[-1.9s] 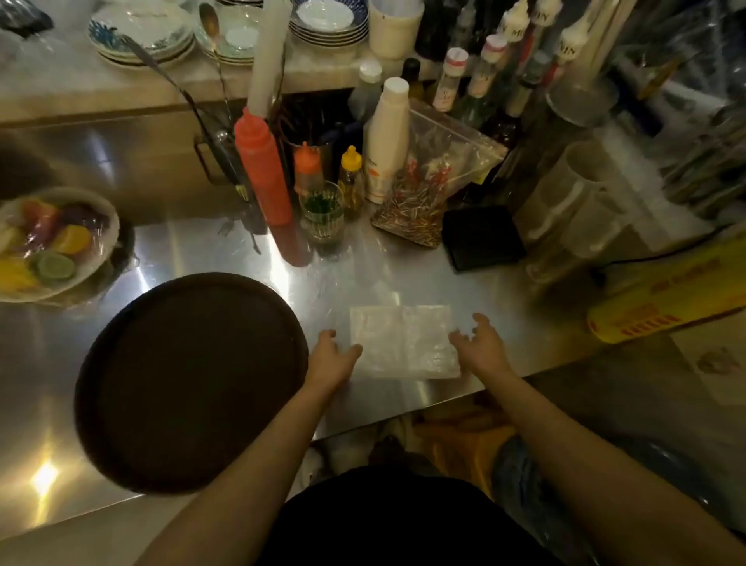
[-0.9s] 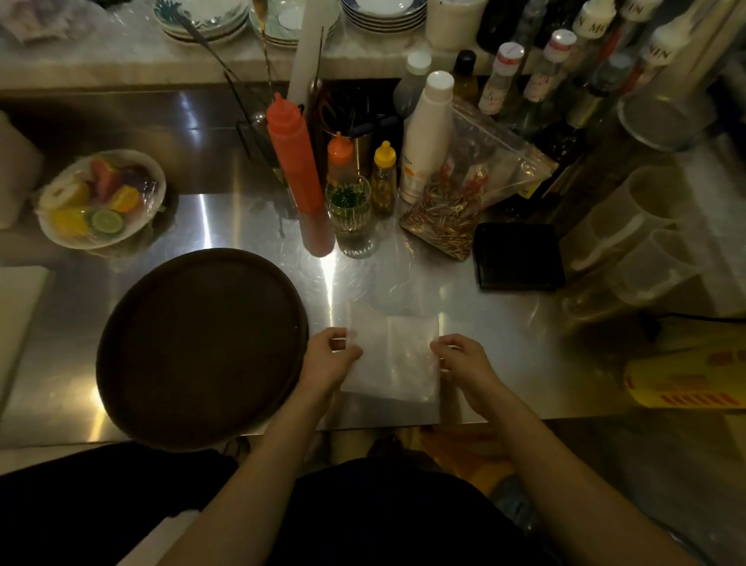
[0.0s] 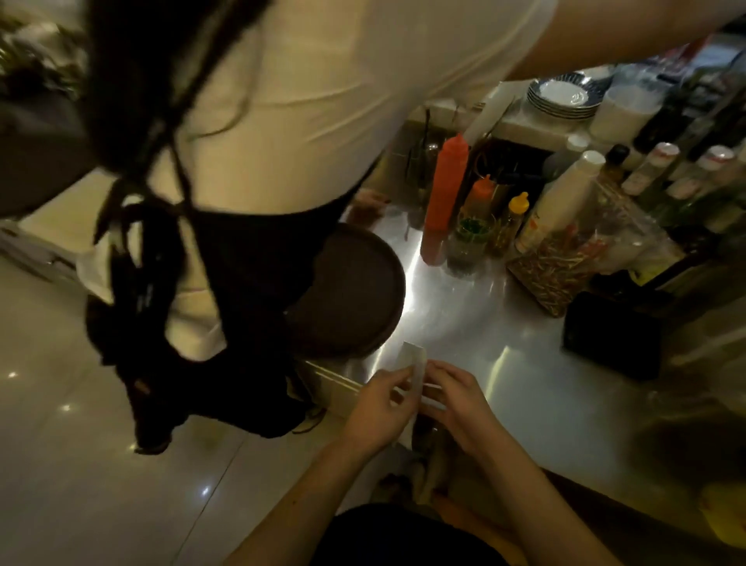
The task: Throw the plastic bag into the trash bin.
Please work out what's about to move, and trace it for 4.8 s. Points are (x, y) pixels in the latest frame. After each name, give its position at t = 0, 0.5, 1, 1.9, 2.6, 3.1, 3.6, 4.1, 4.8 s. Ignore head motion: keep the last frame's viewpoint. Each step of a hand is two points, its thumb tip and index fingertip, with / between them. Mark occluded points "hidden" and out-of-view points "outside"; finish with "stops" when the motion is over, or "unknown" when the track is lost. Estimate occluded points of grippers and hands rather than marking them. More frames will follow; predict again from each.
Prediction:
clear plastic bag: (411, 385) (321, 525) outside outside outside outside outside outside outside
left hand: (425, 379)/(430, 379) (297, 541)/(307, 516) outside outside outside outside outside outside outside
right hand: (425, 369)/(411, 367) (321, 518)/(314, 505) outside outside outside outside outside outside outside

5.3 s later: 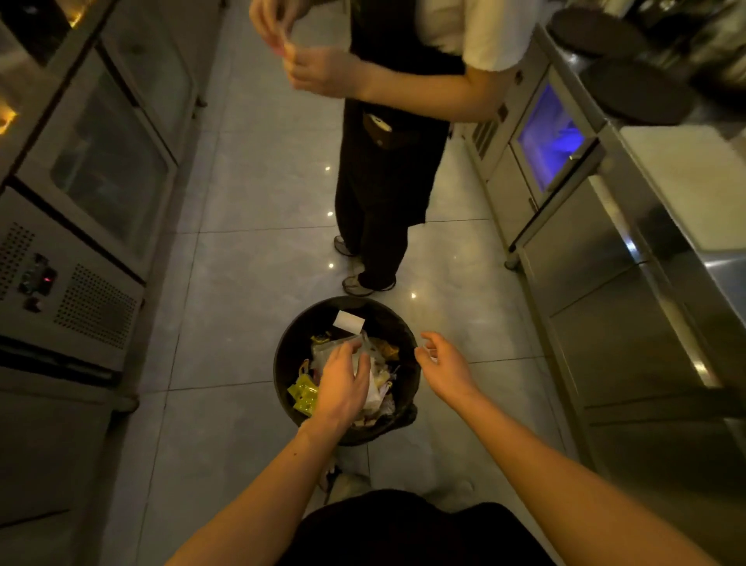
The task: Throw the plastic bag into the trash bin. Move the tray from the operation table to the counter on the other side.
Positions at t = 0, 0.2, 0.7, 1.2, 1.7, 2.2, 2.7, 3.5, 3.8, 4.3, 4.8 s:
round dark brown tray: hidden outside outside outside outside outside outside outside (683, 245) (608, 194) (609, 132)
left hand: (365, 351)/(361, 340) (431, 349)/(424, 337) (727, 401)/(694, 379) outside outside outside outside outside/(734, 236) (653, 197)/(622, 186) (569, 156)/(545, 150) (580, 91)/(557, 86)
right hand: (417, 347)/(421, 333) (478, 353)/(481, 334) outside outside outside outside outside outside outside (707, 174)/(712, 179) (690, 125)/(693, 131)

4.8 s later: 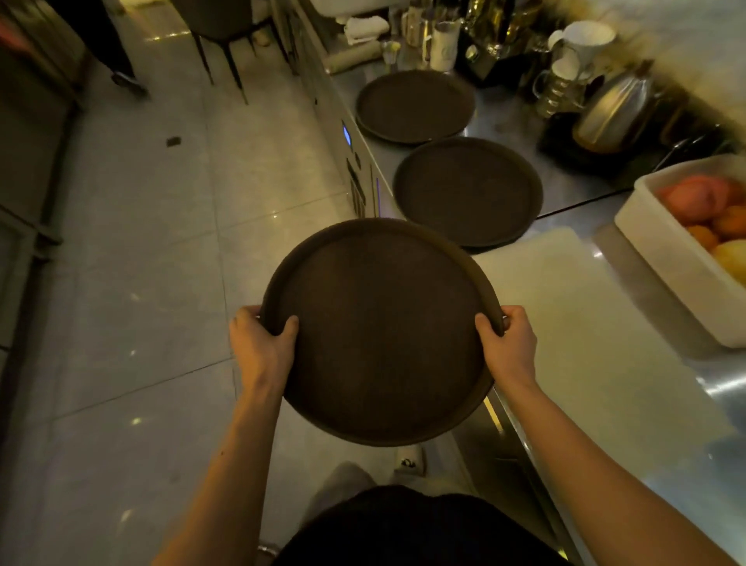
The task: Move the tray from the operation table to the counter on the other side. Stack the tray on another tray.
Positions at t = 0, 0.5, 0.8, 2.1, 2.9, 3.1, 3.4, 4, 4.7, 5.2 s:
round dark brown tray: (381, 331) (401, 252) (401, 214) (462, 204) (462, 202) (461, 198) (472, 199) stops
left hand: (294, 315)/(262, 310) (332, 214)/(314, 204) (335, 165)/(332, 155) (417, 151)/(422, 150) (419, 154)/(422, 149) (421, 151)/(422, 146) (421, 137)/(419, 136) (369, 105)/(371, 110) (347, 74)/(352, 75) (374, 79)/(375, 78)
right hand: (482, 314)/(493, 314) (484, 248)/(495, 254) (473, 225)/(482, 233) (518, 232)/(523, 235) (517, 223)/(531, 224) (512, 208)/(531, 206) (481, 171)/(500, 163) (409, 115)/(425, 105) (396, 90)/(418, 83) (436, 106)/(459, 102)

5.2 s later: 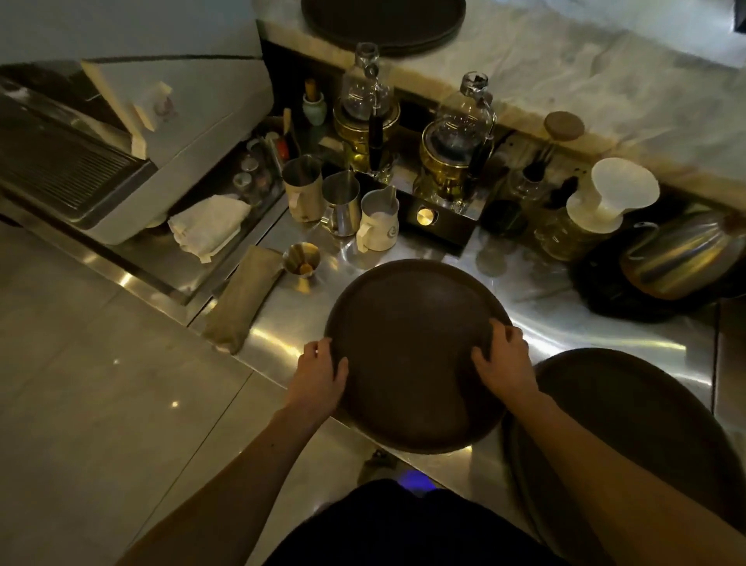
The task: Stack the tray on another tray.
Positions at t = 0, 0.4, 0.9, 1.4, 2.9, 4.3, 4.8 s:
round dark brown tray: (417, 355) (419, 356) (406, 356) (415, 375) (617, 474) (608, 469) (594, 463)
left hand: (346, 357)/(331, 339) (349, 343)/(330, 324) (326, 332)/(309, 319) (333, 331)/(321, 312) (533, 405)/(538, 387) (525, 419)/(511, 414) (512, 405)/(499, 405)
right hand: (475, 349)/(494, 322) (493, 341)/(513, 321) (490, 337)/(500, 318) (517, 389)/(536, 367) outside (744, 539)/outside (735, 525)/(724, 528)

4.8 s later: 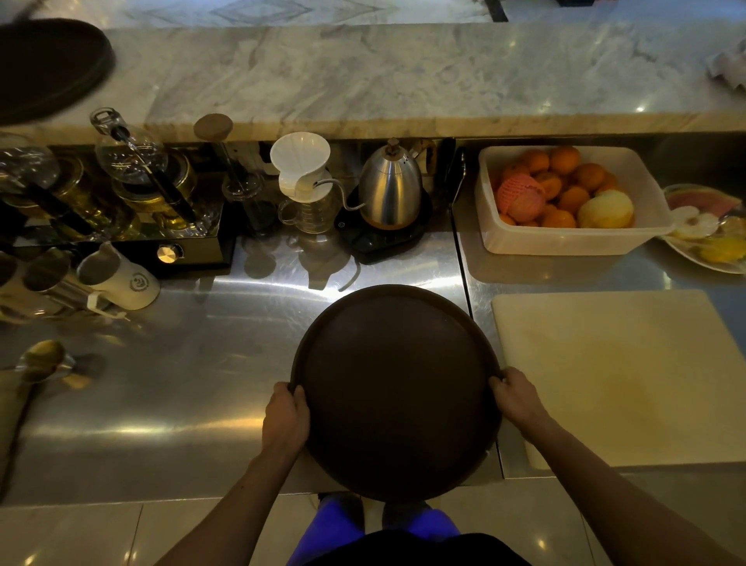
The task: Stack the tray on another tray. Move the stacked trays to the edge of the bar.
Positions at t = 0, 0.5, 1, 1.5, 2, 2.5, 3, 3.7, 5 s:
round dark brown tray: (396, 391) (390, 391) (391, 392) (302, 422) (93, 466) outside outside outside (4, 73)
left hand: (299, 387)/(297, 392) (291, 375)/(288, 381) (277, 378)/(278, 382) (153, 412)/(162, 415) outside outside outside outside outside
right hand: (494, 378)/(494, 383) (488, 362)/(489, 376) (501, 357)/(498, 368) (432, 376)/(431, 388) (254, 375)/(264, 386) (167, 207)/(188, 224) (131, 6)/(162, 49) outside (84, 29)/(99, 47)

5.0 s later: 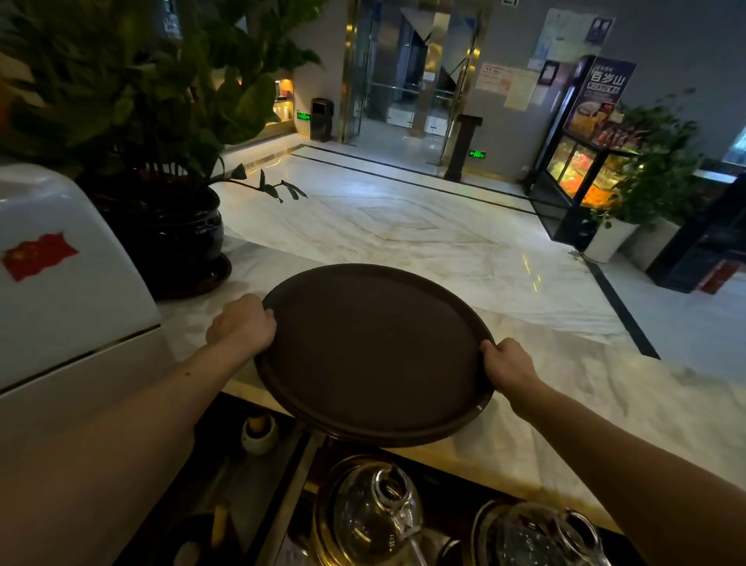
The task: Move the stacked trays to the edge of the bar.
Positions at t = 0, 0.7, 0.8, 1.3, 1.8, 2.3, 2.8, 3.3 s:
round dark brown tray: (375, 352) (366, 357) (364, 353) (360, 347) (362, 345) stops
left hand: (267, 306)/(256, 313) (268, 314)/(258, 325) (266, 312)/(258, 323) (263, 313)/(253, 314) (266, 308)/(253, 309) (263, 310)/(247, 311) (265, 312)/(245, 313) (267, 323)/(251, 317)
right hand: (487, 339)/(486, 355) (472, 342)/(475, 356) (470, 338)/(473, 352) (463, 331)/(467, 342) (464, 328)/(468, 338) (460, 320)/(466, 328) (459, 328)/(466, 336) (459, 343)/(465, 346)

